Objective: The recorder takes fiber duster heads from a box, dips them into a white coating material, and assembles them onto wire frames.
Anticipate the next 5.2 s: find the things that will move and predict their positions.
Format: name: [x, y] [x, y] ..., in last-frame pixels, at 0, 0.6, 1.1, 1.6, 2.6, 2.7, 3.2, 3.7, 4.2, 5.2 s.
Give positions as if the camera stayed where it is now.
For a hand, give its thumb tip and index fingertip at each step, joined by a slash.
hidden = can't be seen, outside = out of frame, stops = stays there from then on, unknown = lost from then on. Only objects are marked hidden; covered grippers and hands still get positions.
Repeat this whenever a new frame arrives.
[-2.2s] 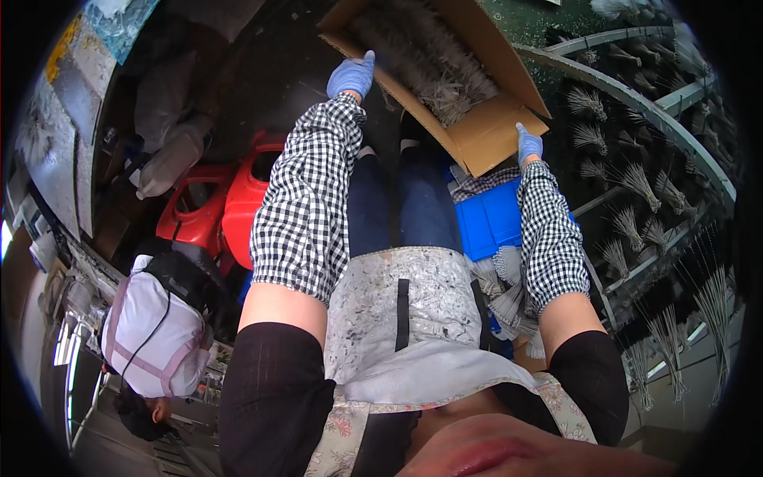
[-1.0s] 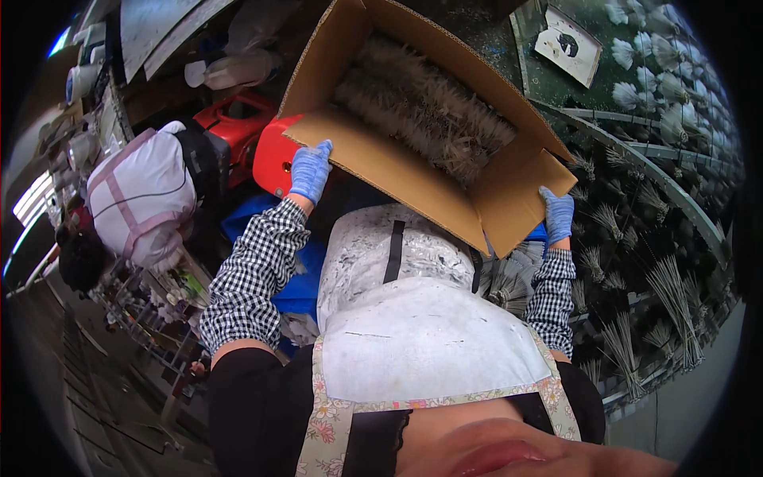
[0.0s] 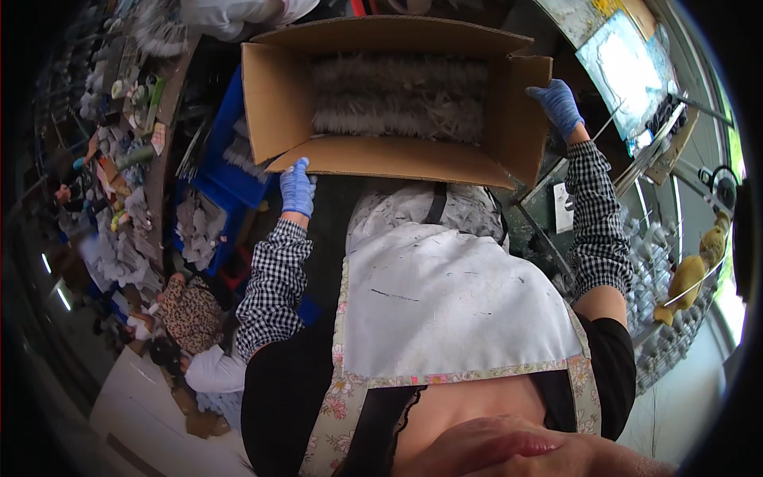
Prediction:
open cardboard box: [399, 105] [418, 85] [389, 113] stops
left hand: [306, 158]/[308, 165] [327, 146]/[323, 142] [351, 133]/[339, 148] [444, 124]/[440, 120] [449, 112]/[439, 106] [443, 111]/[434, 107] [445, 123]/[434, 115] [459, 112]/[450, 108] [450, 118]/[447, 121] [477, 119]/[475, 120]
right hand: [528, 88]/[536, 94] [309, 166]/[303, 151] [446, 61]/[435, 55] [476, 103]/[478, 102] [464, 116]/[472, 114] [455, 109]/[462, 107] [454, 118]/[459, 120] [457, 111]/[457, 107] [457, 111]/[457, 110] [456, 101]/[454, 107]

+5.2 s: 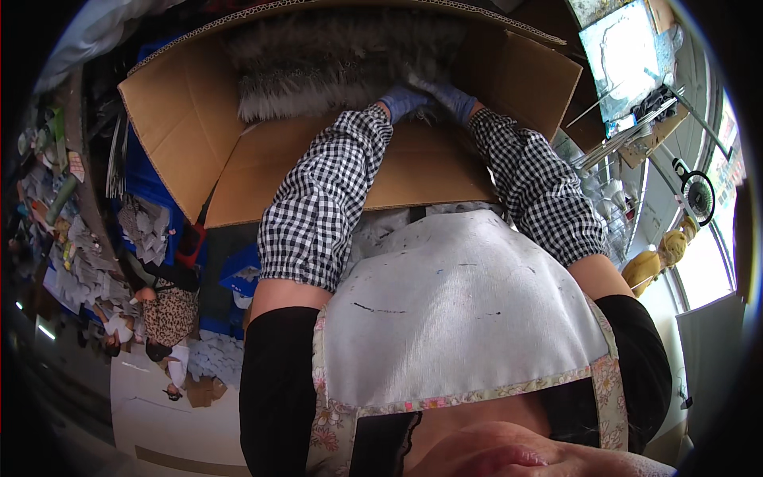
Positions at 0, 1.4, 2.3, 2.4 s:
small bunch of gray fiber heads: [420, 81] [653, 40] hidden hidden
left hand: [432, 97]/[428, 93] [367, 126]/[364, 109] [412, 102]/[405, 95] [384, 120]/[374, 115]
right hand: [406, 83]/[401, 81] [654, 73]/[629, 42] unknown

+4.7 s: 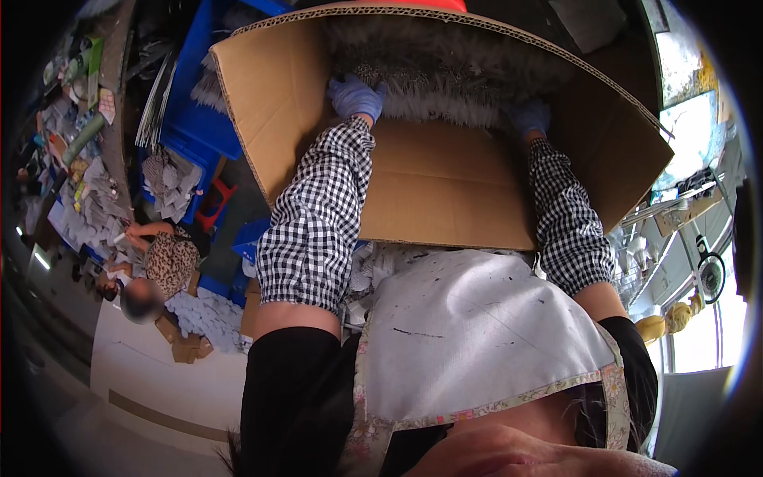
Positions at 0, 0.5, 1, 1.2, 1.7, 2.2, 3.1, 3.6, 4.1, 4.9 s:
large bundle of gray fiber heads: [439, 95] [443, 94] [453, 99] [448, 100] [441, 99] [453, 100] [461, 95] [465, 92] [454, 91] [465, 95]
left hand: [386, 87]/[345, 76] [393, 90]/[347, 74] [406, 89]/[359, 69] [402, 96]/[354, 77] [399, 87]/[369, 68] [412, 97]/[391, 66] [435, 102]/[425, 71] [438, 107]/[433, 79] [435, 102]/[429, 70] [444, 105]/[449, 80]
right hand: [504, 106]/[522, 94] [506, 107]/[519, 88] [504, 103]/[532, 93] [502, 101]/[530, 92] [503, 105]/[526, 93] [502, 119]/[523, 103] [486, 111]/[503, 92] [479, 109]/[493, 82] [461, 100]/[473, 81] [477, 106]/[488, 93]

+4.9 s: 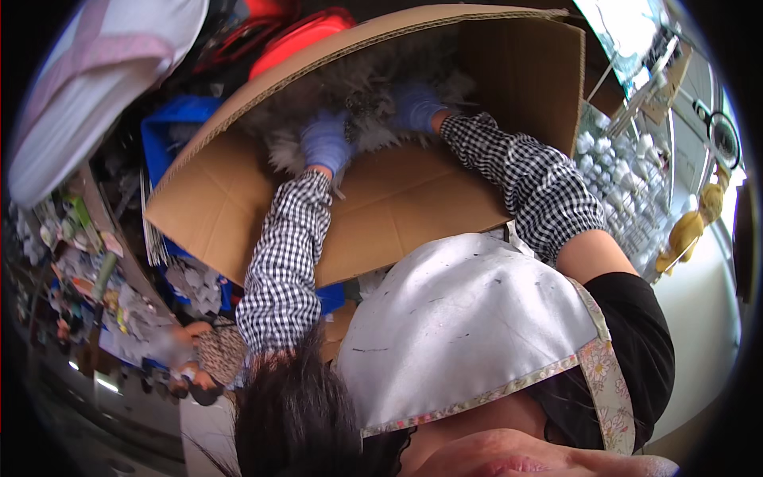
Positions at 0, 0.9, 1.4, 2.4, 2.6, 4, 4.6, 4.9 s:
large bundle of gray fiber heads: [367, 117] [359, 117] [336, 130] [339, 154] [327, 171] [198, 266] hidden hidden
left hand: [353, 139]/[344, 114] [357, 137]/[348, 112] [348, 148]/[335, 121] [335, 173]/[318, 131] [322, 188]/[304, 143] unknown
right hand: [385, 117]/[391, 97] [374, 99]/[367, 99] [369, 120]/[366, 114] [378, 142]/[368, 121] [365, 158]/[352, 130] [409, 231]/[274, 5] unknown

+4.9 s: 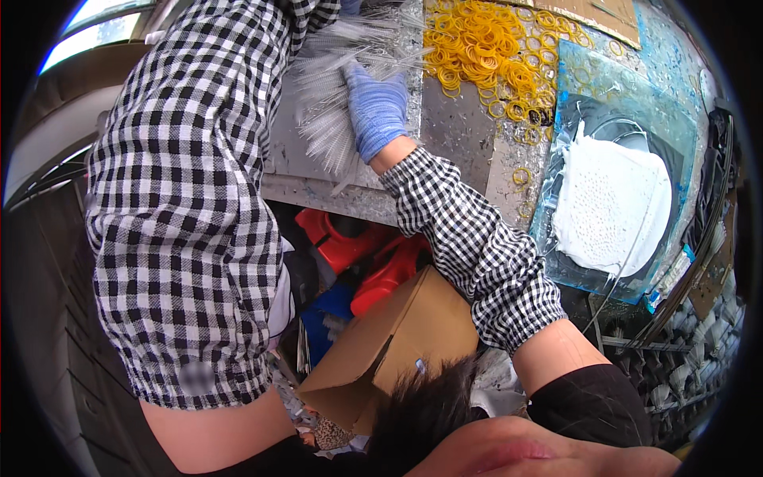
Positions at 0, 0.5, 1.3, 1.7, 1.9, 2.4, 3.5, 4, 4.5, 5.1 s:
large bundle of gray fiber heads: [352, 83] [360, 71] [394, 21] [352, 50] [403, 45] [423, 90] stops
left hand: [361, 11]/[386, 3] outside outside outside outside [297, 253]/[288, 200] [401, 294]/[389, 277] [413, 302]/[414, 289] [439, 291]/[449, 307] [412, 275]/[423, 277]
right hand: [347, 63]/[379, 64] [359, 50]/[380, 56] [324, 37]/outside [318, 69]/[353, 22] [400, 59]/[409, 52] [425, 67]/[418, 54] [397, 299]/[394, 279] [395, 287]/[400, 282] [412, 279]/[421, 273] [408, 287]/[413, 275]

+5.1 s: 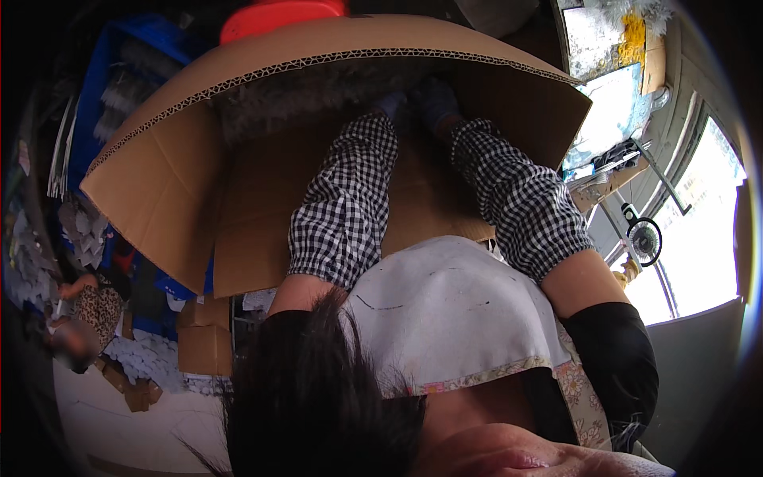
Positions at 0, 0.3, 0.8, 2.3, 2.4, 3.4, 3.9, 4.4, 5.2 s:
open cardboard box: [334, 145] [334, 145] [334, 145] [334, 145] [334, 145] [346, 125] [404, 162] [459, 191] [435, 141]
handful of fiber heads with wire loops: hidden hidden [406, 111] [385, 130] [382, 130] [200, 194] [276, 174] [504, 209] [499, 179]
left hand: [403, 92]/[405, 99] [410, 98]/[408, 103] [412, 95]/[425, 101] [397, 125]/[402, 121] [395, 128]/[400, 123] [236, 211]/[230, 138] [314, 223]/[351, 106] [486, 253]/[525, 168] [495, 204]/[506, 147]
right hand: [408, 101]/[414, 90] [412, 109]/[415, 89] [403, 125]/[403, 114] [377, 108]/[374, 112] [375, 112]/[375, 111] [399, 211]/[393, 206] [386, 275]/[386, 270] [405, 265]/[405, 258] [406, 183]/[402, 179]

